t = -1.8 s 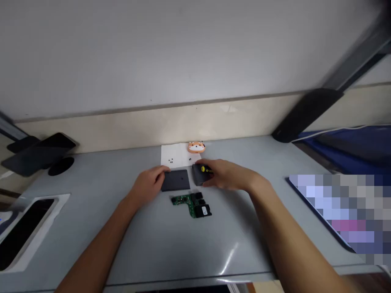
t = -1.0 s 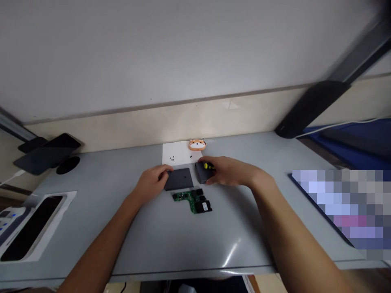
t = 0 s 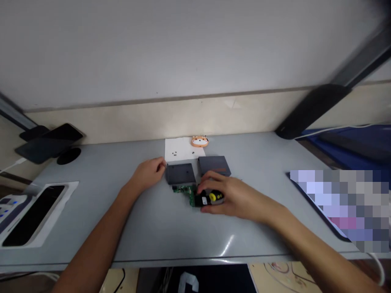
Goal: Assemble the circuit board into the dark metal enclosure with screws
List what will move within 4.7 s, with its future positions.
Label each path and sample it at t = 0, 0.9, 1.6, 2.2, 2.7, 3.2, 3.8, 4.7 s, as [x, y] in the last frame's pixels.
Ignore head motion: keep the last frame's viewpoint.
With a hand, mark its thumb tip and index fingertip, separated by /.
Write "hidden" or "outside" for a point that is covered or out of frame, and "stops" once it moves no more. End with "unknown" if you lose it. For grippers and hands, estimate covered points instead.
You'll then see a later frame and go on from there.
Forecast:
black and yellow screwdriver: [217, 196] [205, 173] [204, 172] [215, 164] [249, 144] [219, 145] stops
green circuit board: [194, 195] [187, 170] [187, 171] [188, 173] stops
left hand: [163, 166]/[165, 169] [164, 173]/[166, 172] [167, 172]/[168, 172] [192, 181]/[196, 163] [190, 183]/[195, 166] stops
right hand: [205, 208]/[200, 194] [194, 180]/[189, 169] [194, 179]/[188, 161] [207, 167]/[201, 157] [260, 123]/[246, 127] [223, 133]/[216, 144] stops

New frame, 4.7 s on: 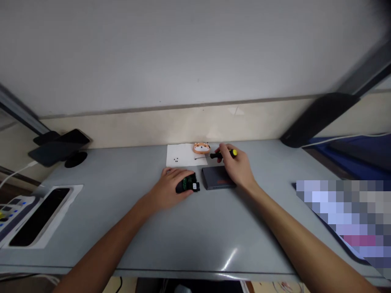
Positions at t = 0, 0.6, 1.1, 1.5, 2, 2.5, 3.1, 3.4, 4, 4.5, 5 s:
black and yellow screwdriver: [218, 155] [227, 159] [227, 160] [224, 163] [222, 165] [220, 166] [222, 166] [220, 167] [216, 160] [211, 161] [208, 164]
tiny black screw: [197, 159] [200, 170] [199, 171] [196, 175] [194, 178] [192, 179] [191, 179] [191, 180] hidden hidden hidden
left hand: [191, 191]/[195, 175] [192, 191]/[197, 174] [192, 190]/[197, 174] [192, 191]/[195, 173] [191, 183]/[192, 179] [190, 180]/[191, 180] [192, 183]/[188, 182] [192, 182]/[187, 182] [187, 173]/[184, 177] [193, 187]/[191, 169] [192, 190]/[194, 172]
right hand: [221, 143]/[216, 154] [232, 140]/[224, 156] [231, 141]/[224, 157] [227, 145]/[222, 160] [225, 148]/[219, 163] [223, 149]/[218, 164] [225, 149]/[219, 164] [223, 149]/[218, 165] [217, 148]/[217, 154] [209, 153]/[211, 155] [203, 158]/[205, 158]

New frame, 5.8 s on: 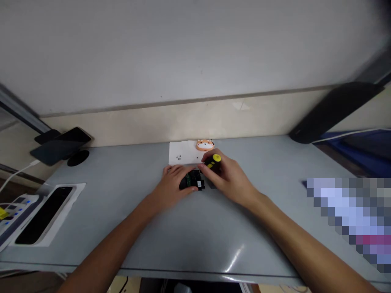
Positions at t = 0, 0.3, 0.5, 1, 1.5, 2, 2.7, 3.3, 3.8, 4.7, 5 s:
left hand: [196, 188]/[198, 169] [196, 188]/[198, 171] [196, 188]/[199, 168] [196, 187]/[198, 168] [197, 189]/[198, 172] [197, 188]/[194, 181] stops
right hand: [200, 166]/[203, 164] [197, 169]/[199, 160] [201, 167]/[202, 146] [202, 165]/[201, 148] [203, 159]/[208, 158] [213, 138]/[193, 146] [208, 142]/[206, 150] [213, 140]/[201, 147] [220, 135]/[203, 143] [221, 135]/[214, 144] [210, 142]/[216, 152]

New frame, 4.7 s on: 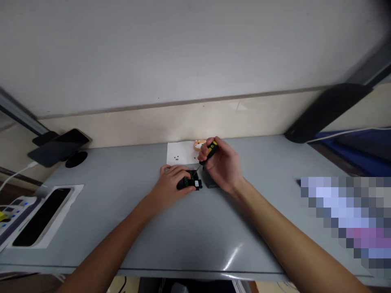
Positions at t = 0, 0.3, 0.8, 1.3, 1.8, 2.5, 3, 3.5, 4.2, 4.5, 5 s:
right hand: [216, 136]/[210, 145] [206, 142]/[211, 152] [214, 136]/[210, 152] [211, 138]/[206, 155] [209, 141]/[207, 151] [206, 143]/[210, 151] [211, 143]/[210, 151] [215, 137]/[206, 145] [214, 138]/[206, 151] [211, 139]/[212, 151] [209, 142]/[212, 153]

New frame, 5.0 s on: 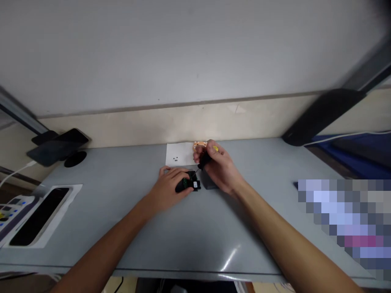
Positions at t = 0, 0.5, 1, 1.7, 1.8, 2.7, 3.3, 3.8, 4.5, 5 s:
black and yellow screwdriver: [205, 160] [206, 159] [204, 156] [212, 149] [212, 149] [207, 152] [205, 153] [207, 153] [199, 155] [196, 157]
tiny black screw: [193, 159] [193, 159] [193, 159] [193, 159] [193, 160] [180, 167] hidden hidden hidden hidden
left hand: [192, 188]/[190, 182] [192, 188]/[191, 182] [192, 188]/[191, 182] [192, 188]/[192, 182] [193, 187]/[192, 181] [180, 169]/[181, 170] [182, 171]/[182, 171] [182, 171]/[182, 171] [169, 162]/[172, 163] [172, 165]/[174, 173]
right hand: [208, 144]/[210, 155] [211, 144]/[213, 152] [211, 139]/[204, 147] [219, 136]/[214, 144] [218, 137]/[214, 143] [220, 135]/[211, 147] [216, 136]/[208, 149] [218, 135]/[210, 148] [205, 143]/[200, 149] [201, 146]/[198, 150]

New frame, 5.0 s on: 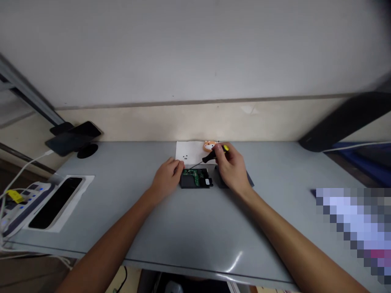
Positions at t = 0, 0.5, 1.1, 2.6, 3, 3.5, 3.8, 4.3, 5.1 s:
black and yellow screwdriver: [210, 156] [208, 157] [207, 159] [203, 163] [203, 161] [192, 153] [191, 155] [192, 154] [198, 156]
right hand: [216, 145]/[211, 149] [214, 146]/[211, 151] [209, 151]/[206, 153] [201, 160]/[201, 159] [201, 156]/[202, 158] [188, 143]/[189, 150] [183, 146]/[186, 151] [195, 138]/[189, 145] [198, 139]/[200, 148]

